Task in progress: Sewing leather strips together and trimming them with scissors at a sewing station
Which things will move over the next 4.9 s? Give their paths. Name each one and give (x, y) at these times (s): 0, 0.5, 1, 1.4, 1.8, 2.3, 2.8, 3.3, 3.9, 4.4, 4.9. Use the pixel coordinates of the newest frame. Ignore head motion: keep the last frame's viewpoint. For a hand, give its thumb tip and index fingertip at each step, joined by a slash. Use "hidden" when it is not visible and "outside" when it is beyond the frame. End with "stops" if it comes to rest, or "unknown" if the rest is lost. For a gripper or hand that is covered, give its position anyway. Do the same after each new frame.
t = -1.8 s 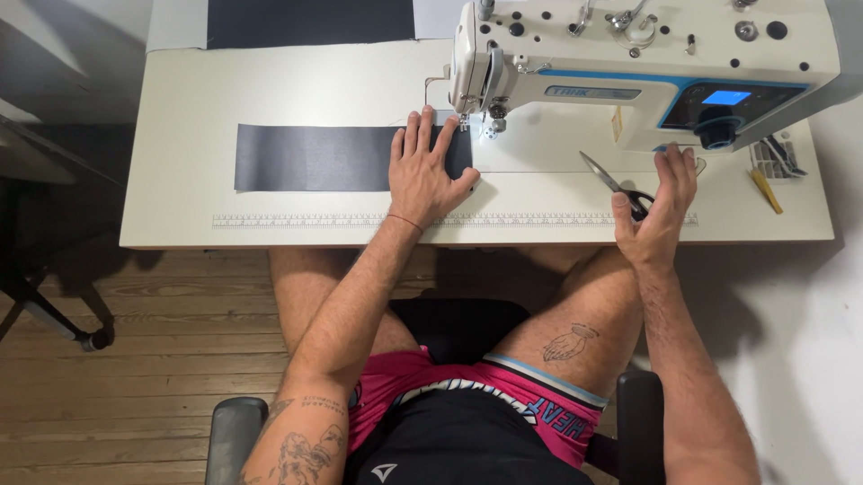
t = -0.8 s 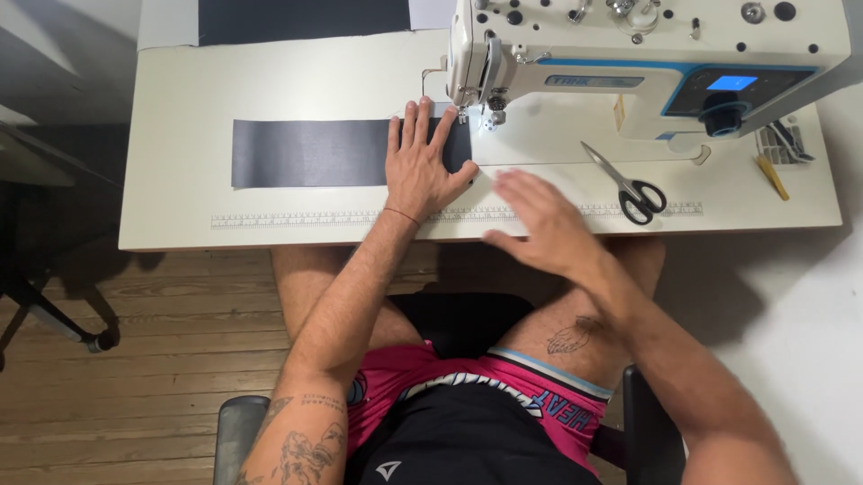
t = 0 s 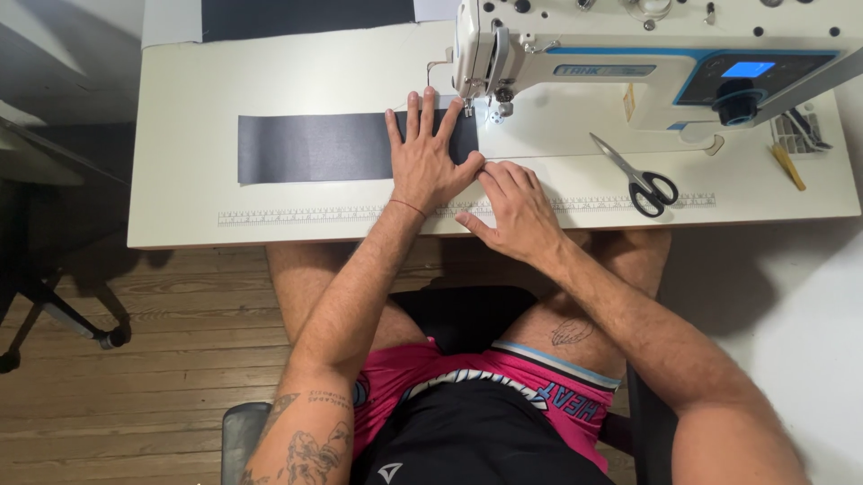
black and white leather strip: (357, 147) (358, 143) (358, 141) (357, 138) (357, 137) (356, 134) (356, 129) (357, 122) (359, 115) (359, 110) (360, 104)
left hand: (477, 157)/(460, 100) (481, 150)/(459, 93) (479, 151)/(458, 94) (468, 143)/(460, 104) (465, 146)/(461, 102) (466, 143)/(462, 102) (466, 139)/(460, 98) (464, 131)/(457, 90) (464, 124)/(455, 85) (463, 118)/(459, 73) (465, 111)/(459, 69)
right hand: (458, 219)/(478, 177) (458, 211)/(478, 166) (456, 207)/(477, 165) (453, 207)/(476, 162) (452, 209)/(477, 161) (453, 213)/(476, 162) (449, 204)/(471, 146) (450, 200)/(471, 143) (563, 172)/(590, 126) (615, 179)/(654, 142) (625, 180)/(664, 141)

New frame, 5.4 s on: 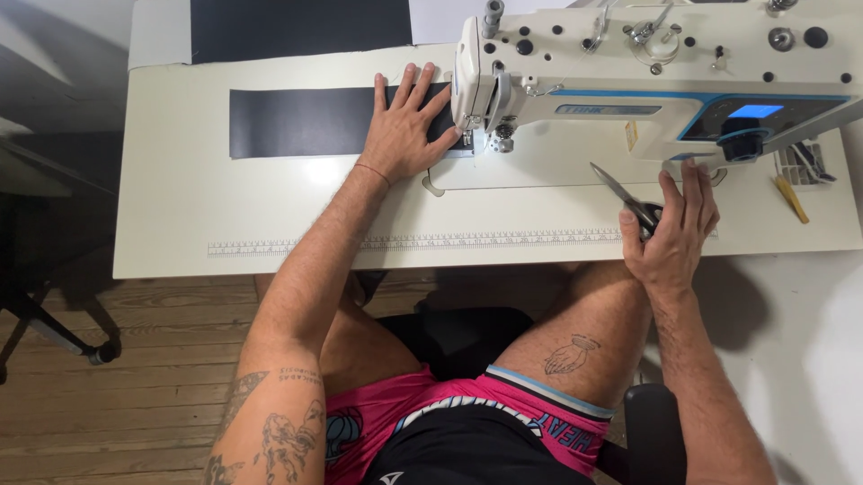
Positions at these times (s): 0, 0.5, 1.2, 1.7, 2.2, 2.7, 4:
black and white leather strip: (351, 121) (350, 116) (349, 114) (347, 114) (343, 126) (334, 169) (328, 241)
left hand: (460, 128)/(455, 81) (457, 125)/(453, 79) (456, 122)/(452, 76) (454, 121)/(451, 76) (452, 117)/(444, 71) (445, 118)/(411, 81) (355, 160)/(342, 131)
right hand: (625, 212)/(664, 174) (626, 211)/(661, 176) (635, 206)/(646, 192) (632, 210)/(647, 189) (639, 224)/(646, 211) (530, 328)/(528, 323) (515, 336)/(523, 347)

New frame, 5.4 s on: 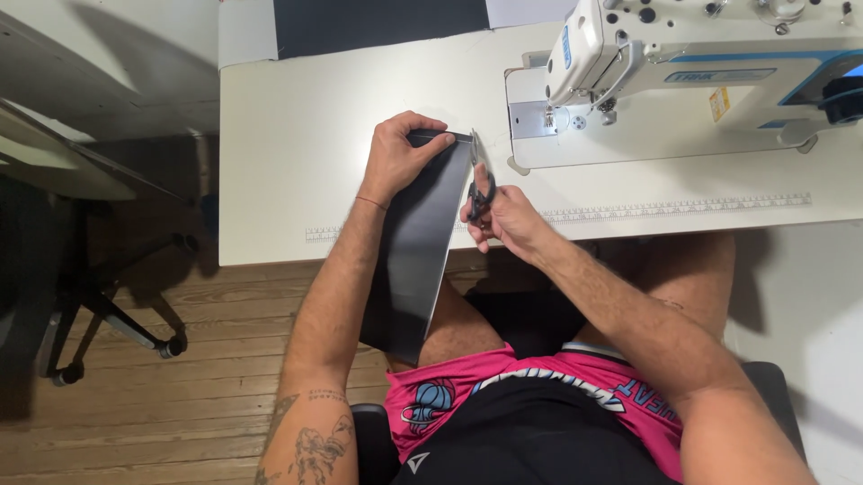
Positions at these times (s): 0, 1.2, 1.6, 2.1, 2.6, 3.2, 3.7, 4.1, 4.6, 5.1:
black and white leather strip: (415, 242) (411, 243) (490, 315) (561, 306) (596, 299) (620, 297) (589, 308) (566, 263) (602, 343) (620, 429)
black-handled scissors: (481, 179) (672, 143) stops
left hand: (451, 137)/(444, 125) (396, 282)/(387, 272) (496, 278)/(470, 256) (543, 292)/(511, 263) (423, 302)/(411, 292) (463, 280)/(444, 266) (660, 291)/(671, 235) unknown
right hand: (476, 163)/(465, 217) (552, 248)/(551, 226) (487, 307)/(479, 239) (585, 278)/(570, 255) (793, 240)/(835, 280) (811, 276)/(820, 296) (605, 309)/(596, 291) (612, 269)/(623, 270) (620, 301)/(650, 310) (759, 309)/(736, 364)

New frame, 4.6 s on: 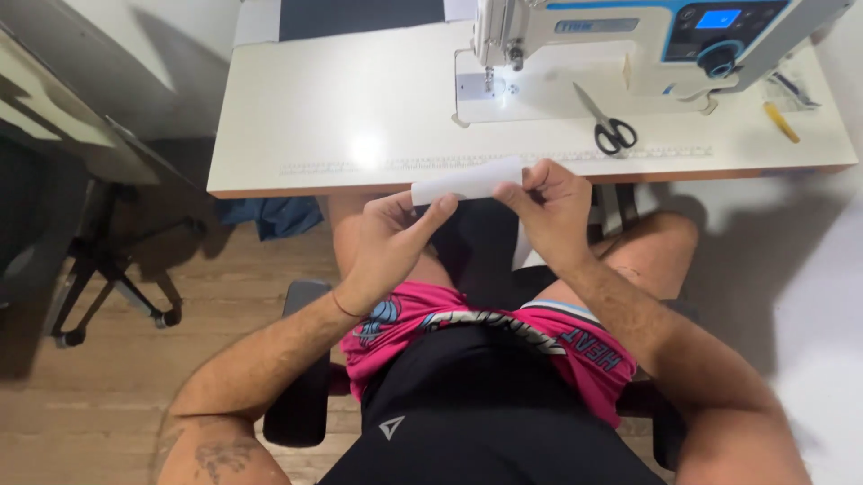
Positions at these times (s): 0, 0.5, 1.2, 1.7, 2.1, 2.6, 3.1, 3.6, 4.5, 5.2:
black and white leather strip: (472, 202) (470, 252) (486, 250) (470, 216) (413, 82) (483, 139) (477, 135) (476, 137) (477, 131) (488, 112)
left hand: (463, 193)/(461, 207) (494, 216)/(463, 223) (496, 221)/(482, 219) (487, 196)/(468, 177) (394, 54)/(379, 20) (496, 133)/(474, 118) (492, 132)/(462, 107) (480, 133)/(482, 119) (479, 146)/(484, 127) (491, 122)/(492, 111)
right hand: (499, 184)/(528, 196) (588, 165)/(583, 222) (505, 262)/(505, 243) (527, 223)/(521, 211) (577, 103)/(573, 98) (626, 100)/(631, 93) (469, 203)/(472, 156) (470, 215)/(468, 158) (479, 212)/(473, 159) (487, 185)/(487, 136)

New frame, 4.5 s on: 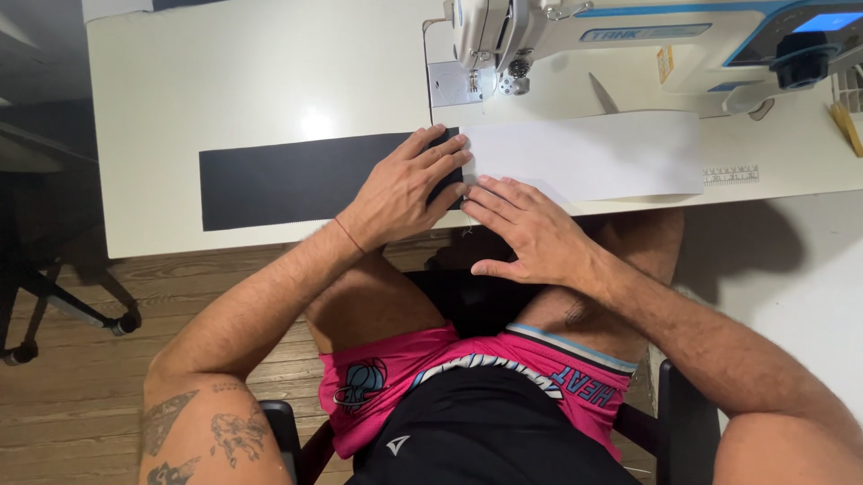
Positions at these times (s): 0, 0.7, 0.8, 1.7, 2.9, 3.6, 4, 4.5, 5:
black and white leather strip: (461, 164) (475, 134) stops
left hand: (465, 187)/(470, 157) (480, 146)/(480, 126) (483, 143)/(481, 129) (488, 145)/(481, 122) (489, 140)/(482, 116) (492, 146)/(479, 117) (489, 144)/(478, 120) (491, 154)/(482, 136) (491, 155)/(479, 134)
right hand: (468, 274)/(457, 203) (478, 243)/(475, 170) (482, 244)/(478, 170) (557, 239)/(556, 206) (542, 217)/(544, 208) (573, 257)/(585, 255) (686, 163)/(720, 109) (683, 174)/(722, 111) (683, 173)/(713, 117)

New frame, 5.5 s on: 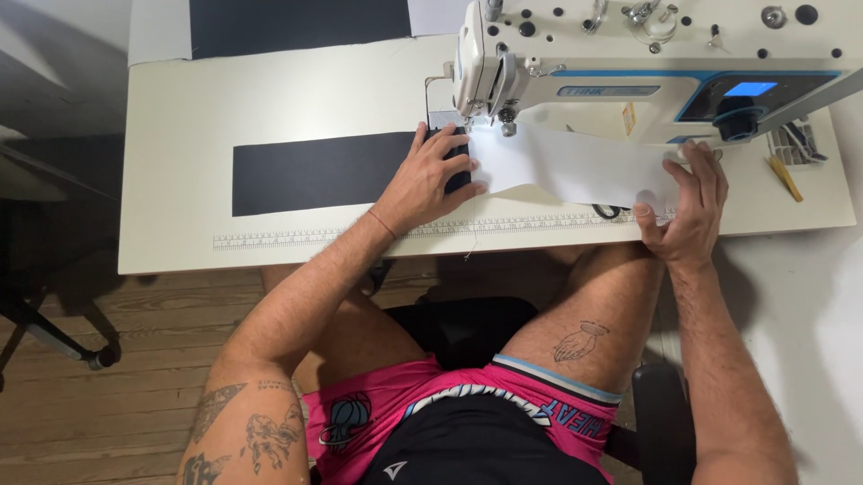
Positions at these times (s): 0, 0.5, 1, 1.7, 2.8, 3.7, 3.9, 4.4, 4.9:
black and white leather strip: (471, 163) (470, 160) (468, 157) (469, 155) (469, 148) (468, 144) (467, 139) (465, 132) (466, 126)
left hand: (483, 188)/(472, 172) (483, 189)/(472, 166) (483, 187)/(473, 162) (484, 179)/(461, 123) (486, 176)/(462, 128) (484, 168)/(460, 113) (482, 165)/(461, 105) (481, 155)/(458, 107) (477, 158)/(470, 100)
right hand: (642, 203)/(666, 164) (477, 261)/(481, 192) (463, 257)/(481, 185) (462, 256)/(483, 180) (489, 161)/(495, 138) (488, 164)/(497, 129) (488, 162)/(497, 128) (488, 154)/(501, 128) (487, 146)/(514, 138)

